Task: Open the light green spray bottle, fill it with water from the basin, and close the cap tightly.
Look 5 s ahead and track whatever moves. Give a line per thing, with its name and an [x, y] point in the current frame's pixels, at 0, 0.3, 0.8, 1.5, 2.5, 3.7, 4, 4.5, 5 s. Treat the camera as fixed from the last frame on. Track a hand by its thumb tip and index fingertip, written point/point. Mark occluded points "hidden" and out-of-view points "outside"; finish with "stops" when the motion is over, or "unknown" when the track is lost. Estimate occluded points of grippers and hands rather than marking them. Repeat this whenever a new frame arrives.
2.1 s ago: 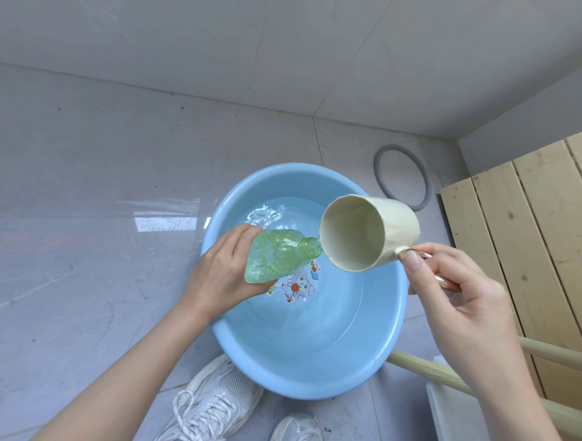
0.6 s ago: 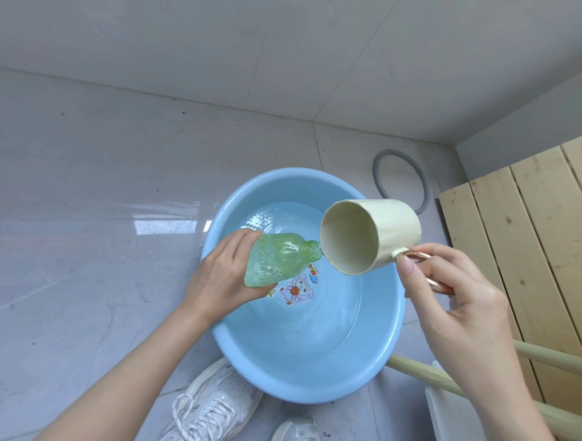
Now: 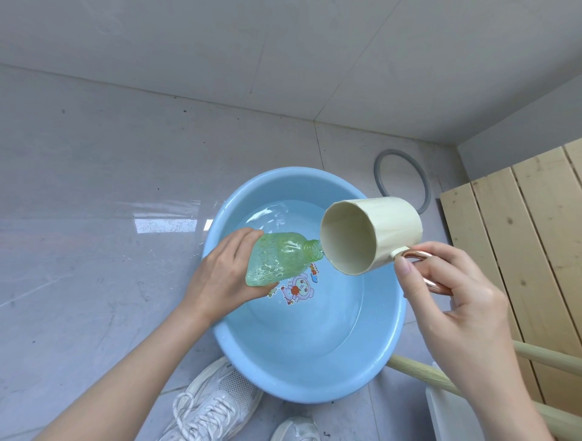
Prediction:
cream mug with copper ring handle: [371, 235] [370, 235] [369, 234] [368, 233] [368, 232] [334, 272] [330, 264] [322, 268] [335, 268]
left hand: [275, 281]/[258, 233] [272, 282]/[257, 233] [272, 282]/[257, 234] [274, 281]/[257, 235] [275, 280]/[257, 235] [275, 281]/[261, 232] [266, 286]/[254, 239] [266, 289]/[255, 242] [291, 289]/[274, 240]
right hand: [409, 267]/[398, 288] [405, 268]/[398, 289] [399, 268]/[397, 289] [392, 268]/[395, 290] [379, 284]/[389, 304] [330, 288]/[333, 303] [321, 289]/[326, 301] [309, 302]/[321, 308] [346, 287]/[350, 288]

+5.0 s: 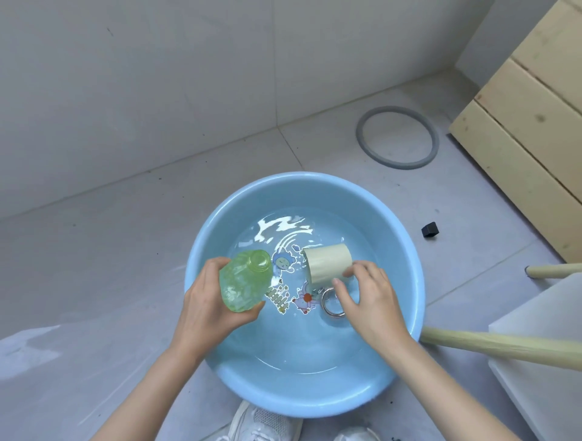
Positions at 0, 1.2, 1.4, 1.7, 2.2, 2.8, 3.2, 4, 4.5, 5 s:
right hand: [337, 280]/[345, 279] outside outside outside unknown

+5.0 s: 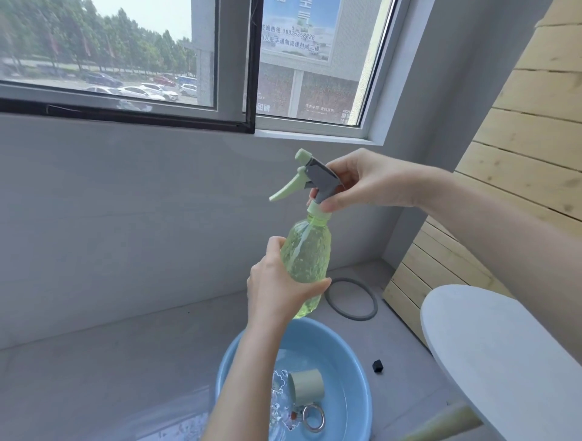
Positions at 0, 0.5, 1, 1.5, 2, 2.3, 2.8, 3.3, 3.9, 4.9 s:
light green translucent spray bottle: [306, 265] [303, 268] [305, 265] [305, 268] [307, 269] [305, 268] [309, 269] [313, 259] [442, 296] hidden
light green and gray spray head: [319, 178] [318, 181] [324, 176] [326, 181] [323, 180] [317, 177] [323, 182] [332, 178] [517, 178] hidden
left hand: [331, 274]/[293, 246] [327, 280]/[287, 248] [329, 277]/[286, 244] [330, 281]/[287, 250] [331, 280]/[288, 249] [330, 277]/[287, 248] [335, 282]/[292, 253] [341, 274]/[295, 243] [480, 317]/[411, 251] outside
right hand: [324, 209]/[314, 198] [308, 218]/[319, 215] [296, 198]/[331, 216] [300, 219]/[320, 223] [292, 217]/[319, 216] [298, 220]/[314, 206] [298, 215]/[320, 210] [315, 216]/[324, 210] [459, 210]/[468, 204] unknown

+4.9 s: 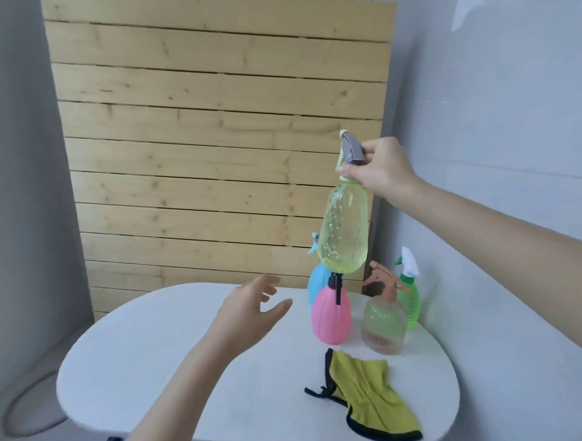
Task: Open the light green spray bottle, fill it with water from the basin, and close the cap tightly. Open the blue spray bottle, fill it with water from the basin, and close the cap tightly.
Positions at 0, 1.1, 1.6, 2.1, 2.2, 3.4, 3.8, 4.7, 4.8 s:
light green translucent spray bottle: [345, 228] [359, 279] [359, 282] [359, 282] [359, 282] hidden hidden hidden hidden
light green and gray spray head: [351, 150] [362, 235] [363, 237] [363, 237] [363, 237] hidden hidden hidden hidden
blue spray bottle: [318, 284] [318, 284] [318, 284] [320, 282] [320, 273] outside outside outside outside
blue and gray spray head: [316, 242] [316, 242] [316, 242] [322, 243] [321, 234] outside hidden outside outside
left hand: [291, 298]/[282, 279] [345, 310]/[325, 282] [345, 310]/[324, 281] [347, 312]/[325, 283] [347, 312]/[322, 280] outside outside outside outside
right hand: [337, 168]/[343, 166] [358, 247]/[362, 238] [343, 211]/[350, 195] [329, 246]/[324, 242] [327, 238]/[322, 233] outside unknown

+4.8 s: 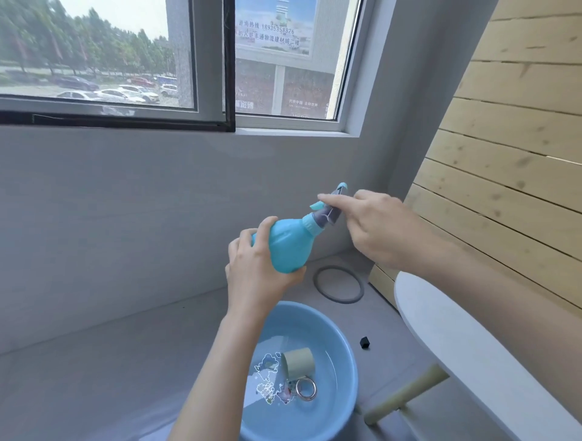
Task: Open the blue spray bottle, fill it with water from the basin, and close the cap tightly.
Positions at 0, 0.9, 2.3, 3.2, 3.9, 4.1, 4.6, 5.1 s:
blue spray bottle: [286, 245] [293, 250] [353, 290] [368, 296] [337, 261] [329, 247] [300, 304] [282, 376]
blue and gray spray head: [330, 207] [348, 235] [459, 305] [446, 336] [462, 330] [462, 330] [462, 330] hidden
left hand: [302, 264]/[275, 218] [310, 269]/[282, 220] [387, 296]/[349, 265] [402, 303]/[364, 274] [344, 231]/[331, 245] [316, 221]/[316, 236] [256, 300]/[253, 293] [238, 363]/[222, 341]
right hand: [353, 211]/[317, 196] [332, 218]/[334, 218] [474, 300]/[490, 297] [470, 324]/[480, 329] [339, 258]/[343, 230] [316, 264]/[331, 219] [291, 311]/[303, 284] [273, 373]/[283, 353]

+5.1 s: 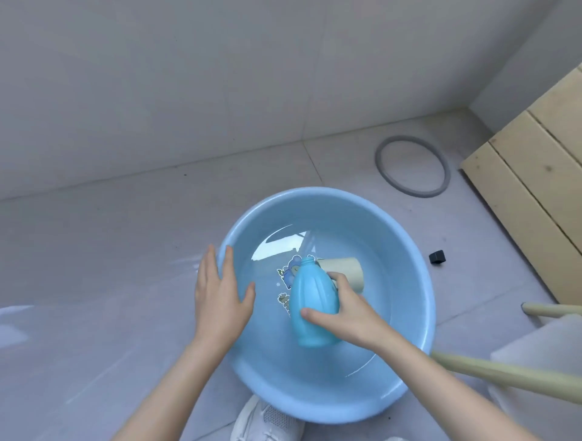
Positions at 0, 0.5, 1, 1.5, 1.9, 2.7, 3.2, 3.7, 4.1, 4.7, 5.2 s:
blue spray bottle: [314, 304] [298, 317] [297, 313] [296, 312] [296, 312] [295, 310] [292, 311] [285, 315] [285, 308] [289, 304] [293, 286]
left hand: [249, 281]/[224, 245] [247, 292]/[225, 257] stops
right hand: [301, 310]/[320, 274] [283, 318]/[312, 285] [279, 313]/[310, 285] [277, 309]/[311, 286] [277, 309]/[311, 285] [277, 309]/[311, 286] [274, 309]/[308, 282] [267, 314]/[304, 290] [269, 307]/[306, 282] [274, 303]/[309, 289] [280, 287]/[317, 266]

